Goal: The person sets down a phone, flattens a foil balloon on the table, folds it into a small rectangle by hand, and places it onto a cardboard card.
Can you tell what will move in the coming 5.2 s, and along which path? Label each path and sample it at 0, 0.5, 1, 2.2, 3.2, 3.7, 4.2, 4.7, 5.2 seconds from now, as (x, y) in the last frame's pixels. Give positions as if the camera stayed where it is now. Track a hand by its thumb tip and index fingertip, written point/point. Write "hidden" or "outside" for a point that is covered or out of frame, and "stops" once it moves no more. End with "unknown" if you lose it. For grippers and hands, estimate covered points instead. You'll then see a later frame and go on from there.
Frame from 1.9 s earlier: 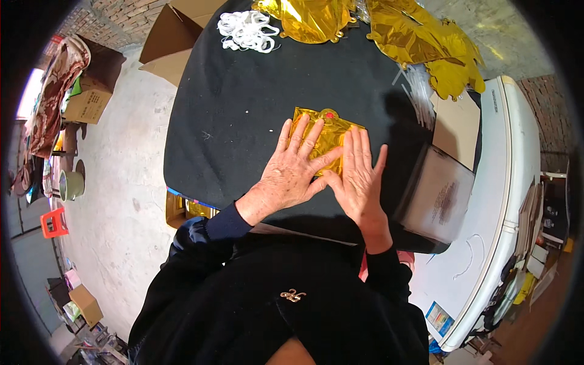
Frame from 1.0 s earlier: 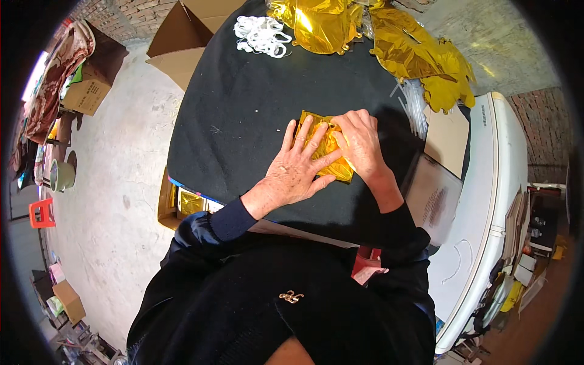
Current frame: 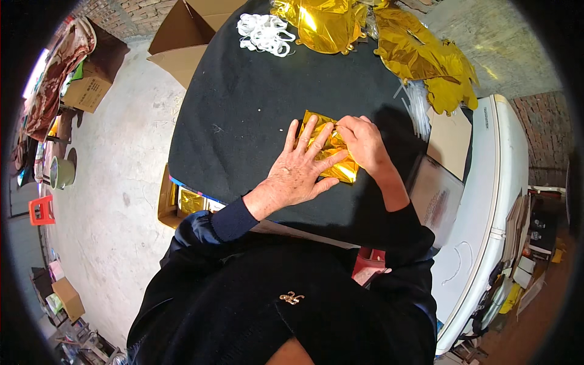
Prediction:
left hand: (340, 182)/(346, 152) (339, 182)/(347, 153) (339, 183)/(345, 152) (332, 124)/(327, 112) (329, 132)/(326, 121) (339, 155)/(353, 127) (341, 165)/(335, 121) (336, 160)/(332, 123) (335, 159)/(332, 122)
right hand: (340, 128)/(340, 128) (335, 125)/(337, 121) (358, 118)/(355, 111) (330, 153)/(337, 118) unknown

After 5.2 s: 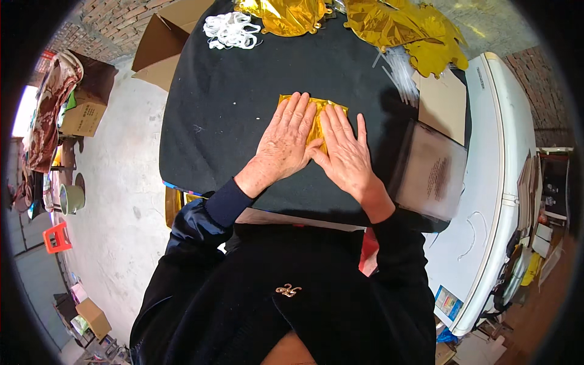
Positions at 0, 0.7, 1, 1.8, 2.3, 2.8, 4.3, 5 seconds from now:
folded gold foil balloon: (315, 126) (310, 128) (311, 129) (303, 140) (280, 125) (252, 63) (314, 140) (280, 124)
beige cardboard backing card: (442, 104) (442, 104) (442, 104) (443, 104) (453, 104) (312, 140) (305, 135) (305, 135)
left hand: (321, 139)/(313, 103) (312, 110)/(313, 92) (314, 112)/(312, 98) (301, 123)/(297, 117) (264, 108)/(260, 107) (222, 61)/(215, 57) (308, 171)/(307, 165) (266, 142)/(261, 136)
right hand: (310, 150)/(325, 112) (313, 152)/(326, 111) (313, 153)/(326, 112) (411, 113)/(427, 111) (459, 120)/(460, 120) (276, 180)/(283, 176) (259, 50)/(256, 43) (335, 131)/(334, 125)

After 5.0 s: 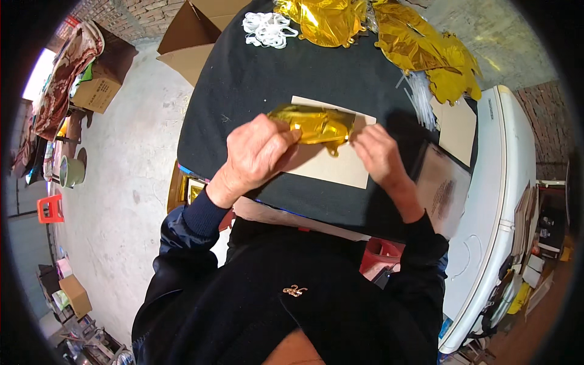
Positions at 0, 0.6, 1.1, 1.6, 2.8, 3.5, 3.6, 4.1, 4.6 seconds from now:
folded gold foil balloon: (312, 126) (331, 143) (330, 139) (331, 137) (329, 141) stops
left hand: (295, 141)/(294, 134) (324, 170)/(324, 167) (327, 169)/(323, 165) (330, 170)/(335, 156) (337, 163)/(345, 122) (286, 138)/(293, 127) (290, 137)/(297, 125) (296, 145)/(301, 131) (297, 146)/(302, 137)
right hand: (355, 141)/(356, 136) (379, 165)/(375, 155) (338, 170)/(335, 150) (330, 179)/(331, 158) (327, 143)/(342, 108) (338, 126)/(339, 104) (340, 127)/(340, 105) (340, 136)/(331, 120) (337, 137)/(329, 122)

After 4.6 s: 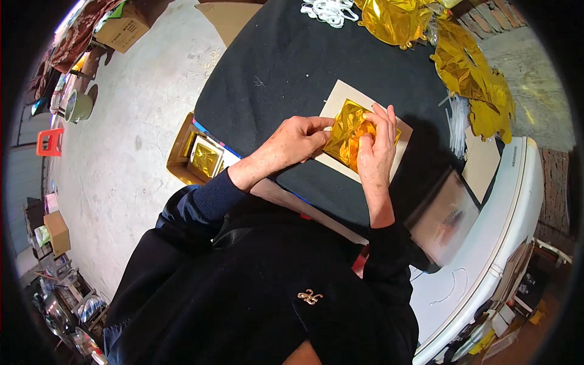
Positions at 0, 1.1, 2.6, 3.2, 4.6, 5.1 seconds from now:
left hand: (328, 133)/(334, 125) (338, 116)/(325, 132) (356, 125)/(359, 94) (363, 126)/(379, 104) (370, 167)/(382, 131) (366, 156)/(383, 133)
right hand: (371, 136)/(367, 118) (331, 139)/(345, 105) (329, 142)/(371, 96) (362, 136)/(382, 98) (389, 168)/(397, 156) (336, 189)/(374, 157)

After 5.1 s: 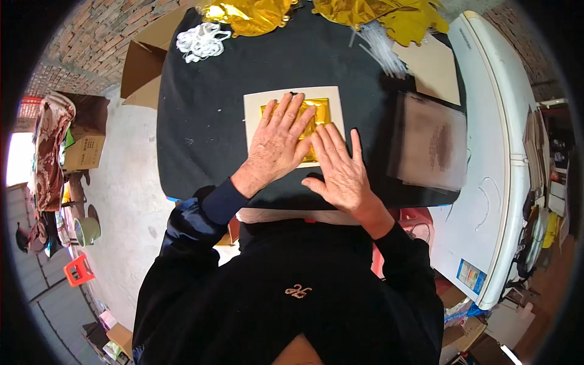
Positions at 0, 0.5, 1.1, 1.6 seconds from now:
right hand: (305, 183)/(317, 134) (335, 170)/(351, 135) (350, 162)/(355, 142) (318, 158)/(312, 141)

